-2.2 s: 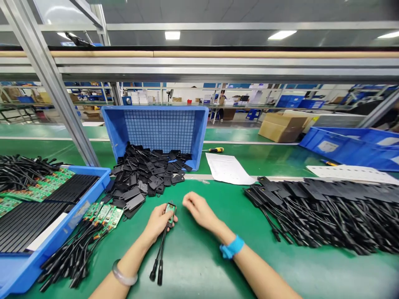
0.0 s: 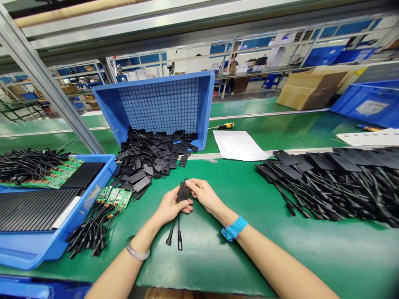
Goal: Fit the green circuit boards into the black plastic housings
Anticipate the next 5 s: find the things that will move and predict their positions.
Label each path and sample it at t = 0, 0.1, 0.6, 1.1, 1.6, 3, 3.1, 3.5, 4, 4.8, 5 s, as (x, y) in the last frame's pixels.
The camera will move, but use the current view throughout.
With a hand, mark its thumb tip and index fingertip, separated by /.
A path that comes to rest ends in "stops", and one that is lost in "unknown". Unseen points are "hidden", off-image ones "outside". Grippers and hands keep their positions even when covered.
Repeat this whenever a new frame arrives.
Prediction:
black housing with green circuit board and cables: (183, 194) (183, 192) (214, 180) stops
black plastic housing cover: (184, 192) (183, 191) (214, 179) stops
green circuit board with two cables: hidden hidden hidden (112, 208) (168, 192) (171, 187) (171, 186) (171, 186) (169, 188) (167, 191) (166, 192)
left hand: (193, 201)/(190, 188) (193, 203)/(187, 181) (161, 201)/(163, 187) (103, 220)/(109, 216) (152, 197)/(153, 191) (171, 197)/(171, 183) (170, 192)/(170, 182) (171, 190)/(171, 179) (170, 185)/(170, 179) (169, 186)/(168, 183) (168, 186)/(167, 184)
right hand: (186, 180)/(186, 190) (183, 183)/(182, 185) (213, 182)/(209, 171) (178, 211)/(170, 207) (173, 204)/(168, 195) unknown

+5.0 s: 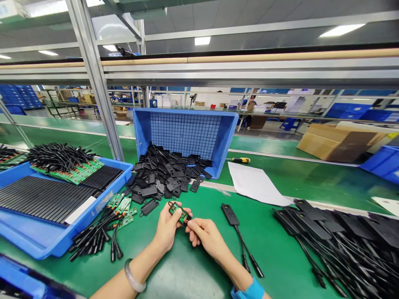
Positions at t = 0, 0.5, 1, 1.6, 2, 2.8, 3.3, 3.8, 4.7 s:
green circuit board with two cables: (179, 213) (177, 214) (187, 225) (189, 227) (185, 220) (169, 200) (183, 208) (194, 216) (197, 222)
black plastic housing base: (179, 213) (177, 214) (187, 225) (189, 226) (185, 220) (169, 200) (183, 208) (194, 217) (197, 221)
black plastic housing cover: hidden hidden hidden hidden hidden (191, 183) (200, 201) (201, 218) (198, 219)
left hand: (183, 207)/(180, 205) (183, 208)/(181, 207) (193, 225)/(195, 221) (192, 231)/(197, 230) (194, 220)/(193, 215) (184, 207)/(177, 197) (194, 218)/(190, 207) (204, 238)/(201, 219) (206, 234)/(203, 222)
right hand: (187, 219)/(186, 232) (186, 219)/(187, 233) (193, 218)/(190, 220) (194, 220)/(190, 224) (205, 204)/(204, 207) (190, 188)/(191, 182) (199, 206)/(200, 205) (203, 210)/(199, 209) (199, 212)/(201, 207)

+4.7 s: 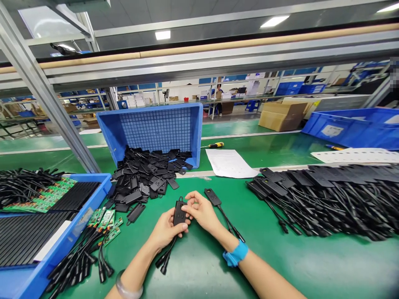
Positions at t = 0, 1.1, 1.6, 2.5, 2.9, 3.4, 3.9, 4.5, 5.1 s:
green circuit board with two cables: (179, 216) (206, 199) (209, 198) (215, 197) stops
black plastic housing base: (179, 215) (206, 199) (209, 198) (215, 197) stops
black plastic housing cover: (180, 213) (205, 197) (209, 197) (215, 197) stops
green circuit board with two cables: hidden hidden hidden (178, 199) (172, 206) (171, 207) (169, 209) (168, 210) (166, 210)
black plastic housing base: hidden hidden hidden (147, 206) (168, 211) (167, 209) (169, 210) (168, 210) (166, 210)
left hand: (191, 225)/(188, 214) (182, 220)/(175, 197) (153, 220)/(154, 204) (143, 214)/(145, 204) (175, 217)/(167, 198) (173, 213)/(171, 200) (172, 207)/(172, 199) (169, 204)/(166, 200) (167, 204)/(164, 203)
right hand: (182, 205)/(185, 200) (202, 199)/(208, 185) (204, 199)/(203, 189) (179, 211)/(180, 218) (185, 211)/(183, 207) (185, 210)/(182, 211) (183, 218)/(178, 218) (175, 219)/(181, 227) (174, 214)/(179, 225)

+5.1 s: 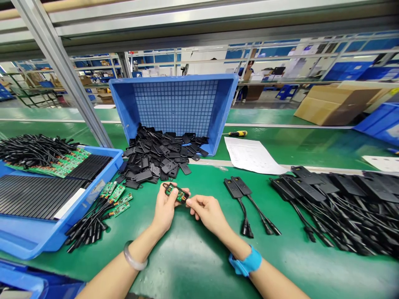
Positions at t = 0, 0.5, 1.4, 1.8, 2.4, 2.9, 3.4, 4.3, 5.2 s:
green circuit board with two cables: (176, 194) (184, 205) (187, 205) (179, 195) (174, 188) (182, 193) (186, 197) hidden (226, 189)
black plastic housing base: (176, 194) (184, 205) (186, 205) (179, 197) (172, 190) (182, 196) (187, 199) (218, 186) (226, 189)
black plastic housing cover: hidden hidden (184, 168) (184, 168) (183, 166) (188, 199) (188, 198) (218, 186) (226, 189)
left hand: (179, 188)/(175, 187) (192, 199)/(192, 201) (191, 208)/(192, 212) (188, 194)/(187, 192) (186, 194)/(182, 186) (196, 212)/(192, 192) (197, 208)/(194, 196) (192, 211)/(190, 183) (138, 199)/(144, 197)
right hand: (186, 199)/(189, 210) (188, 198)/(186, 202) (191, 200)/(189, 204) (218, 169)/(217, 172) (186, 170)/(185, 161) (192, 190)/(192, 186) (192, 191)/(194, 185) (217, 188)/(214, 180) (175, 216)/(168, 205)

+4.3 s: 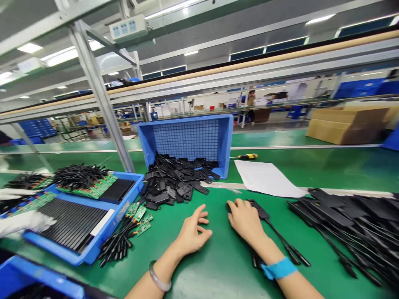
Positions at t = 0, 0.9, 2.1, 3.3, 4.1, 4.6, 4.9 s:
black plastic housing base: (232, 208) (240, 211) stops
black plastic housing cover: (232, 208) (240, 211) stops
green circuit board with two cables: hidden (166, 202) (193, 217) (196, 210) (195, 214) stops
black plastic housing base: hidden hidden (152, 205) (194, 212) stops
left hand: (210, 233)/(205, 205) (160, 217)/(165, 216) (144, 208)/(148, 197) (196, 212)/(195, 201) (196, 208)/(194, 206) stops
right hand: (233, 212)/(228, 203) (194, 233)/(186, 226) (196, 224)/(197, 224) (205, 218)/(199, 212) (203, 217)/(201, 217) (204, 215)/(205, 218) (200, 220)/(205, 221)

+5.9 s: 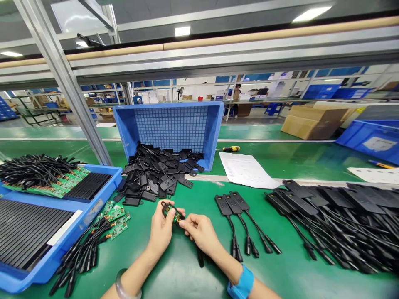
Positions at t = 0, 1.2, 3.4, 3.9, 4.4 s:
green circuit board with two cables: (173, 214) (181, 223) hidden hidden (179, 230)
black plastic housing base: (173, 213) (180, 222) hidden hidden (179, 229)
left hand: (176, 207)/(172, 204) (186, 224)/(188, 226) unknown
right hand: (179, 220)/(185, 231) (185, 219)/(182, 220) unknown

